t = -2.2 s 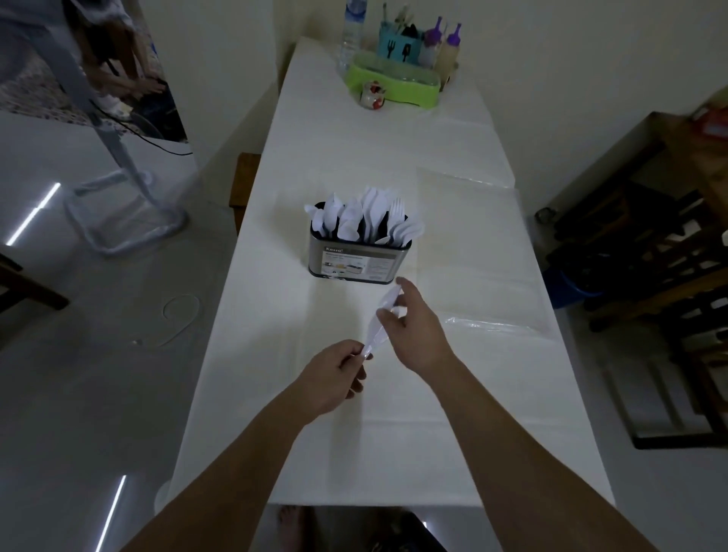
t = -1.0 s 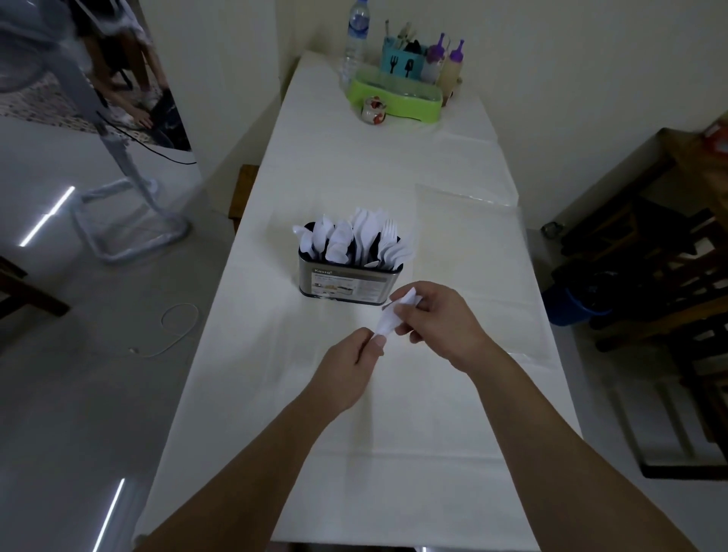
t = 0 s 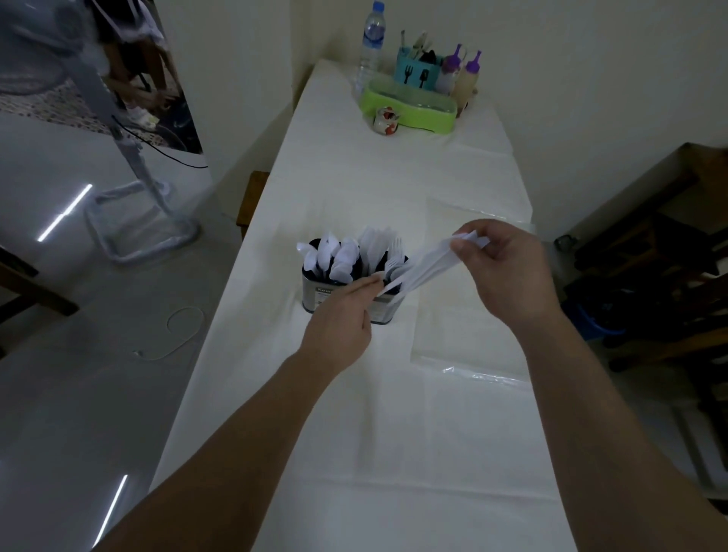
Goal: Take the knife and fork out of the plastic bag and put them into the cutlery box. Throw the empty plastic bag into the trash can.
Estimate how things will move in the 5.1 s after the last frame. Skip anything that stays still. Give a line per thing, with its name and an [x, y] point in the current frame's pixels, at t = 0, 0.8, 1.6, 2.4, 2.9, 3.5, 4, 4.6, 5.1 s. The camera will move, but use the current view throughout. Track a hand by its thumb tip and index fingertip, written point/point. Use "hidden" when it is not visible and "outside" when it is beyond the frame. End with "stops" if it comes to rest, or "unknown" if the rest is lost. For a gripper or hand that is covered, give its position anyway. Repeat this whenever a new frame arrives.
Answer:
bunch of white plastic cutlery: [430, 264] [400, 244] [391, 251] [373, 259] [364, 260] hidden hidden hidden hidden
left hand: [357, 308]/[381, 278] [353, 297]/[369, 264] [363, 301]/[376, 278] [360, 305]/[377, 278] [360, 309]/[377, 278] [375, 330]/[386, 312] [422, 368]/[429, 337] [387, 362]/[421, 329] [397, 355]/[423, 333]
right hand: [457, 241]/[456, 242] [424, 215]/[418, 216] [401, 229]/[396, 229] [382, 255]/[382, 248] [372, 264]/[375, 246] [422, 283]/[426, 261] [533, 362]/[538, 331] [574, 382]/[556, 349] [558, 384]/[538, 359]

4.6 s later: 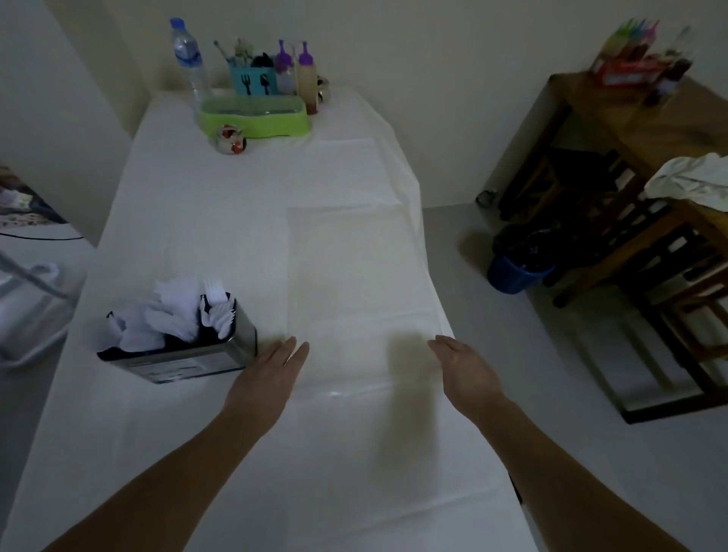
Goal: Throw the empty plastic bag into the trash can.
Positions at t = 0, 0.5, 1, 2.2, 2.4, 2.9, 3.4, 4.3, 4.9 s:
clear plastic zip bag: [359, 294] [359, 294] [344, 315] [363, 366] [365, 376] [353, 387] [346, 392] [372, 403] [421, 410]
left hand: [258, 408]/[291, 358] [273, 395]/[296, 360] [265, 375]/[279, 355] [259, 391]/[256, 392] [263, 383]/[264, 378] [271, 389]/[259, 371] [275, 403]/[253, 387] [286, 448]/[300, 418] [336, 412]/[329, 396]
right hand: [454, 364]/[432, 334] [446, 368]/[425, 347] [468, 366]/[451, 347] [443, 382]/[438, 389] [444, 381]/[440, 382] [426, 398]/[441, 388] [413, 414]/[416, 424] [448, 435]/[446, 430] [515, 459]/[512, 463]

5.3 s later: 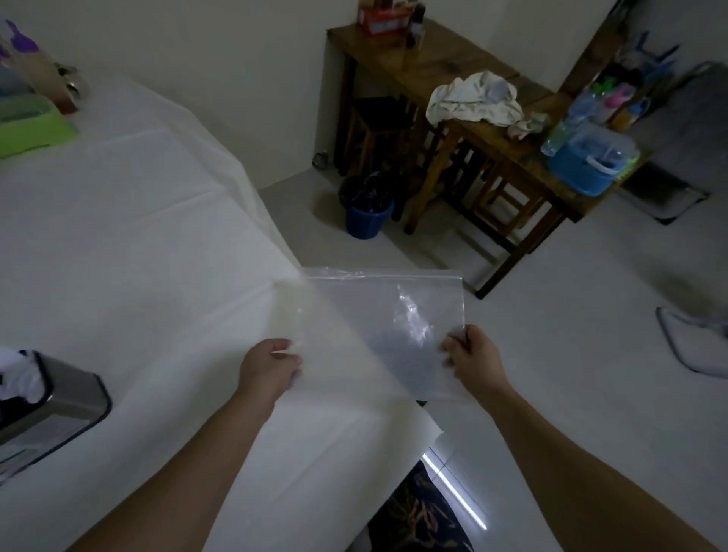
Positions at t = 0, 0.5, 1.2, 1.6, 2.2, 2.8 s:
clear plastic zip bag: [375, 335] [445, 305] [433, 337] [412, 361] [413, 370] [411, 373]
left hand: [302, 360]/[295, 346] [392, 310]/[382, 295] [398, 337]/[386, 331] [407, 375]/[399, 367] [411, 392]/[403, 381] [407, 381]/[398, 372]
right hand: [451, 341]/[453, 344] [493, 316]/[492, 317] [466, 344]/[465, 344] [452, 365]/[449, 365] [441, 375]/[440, 375] [433, 374]/[432, 376]

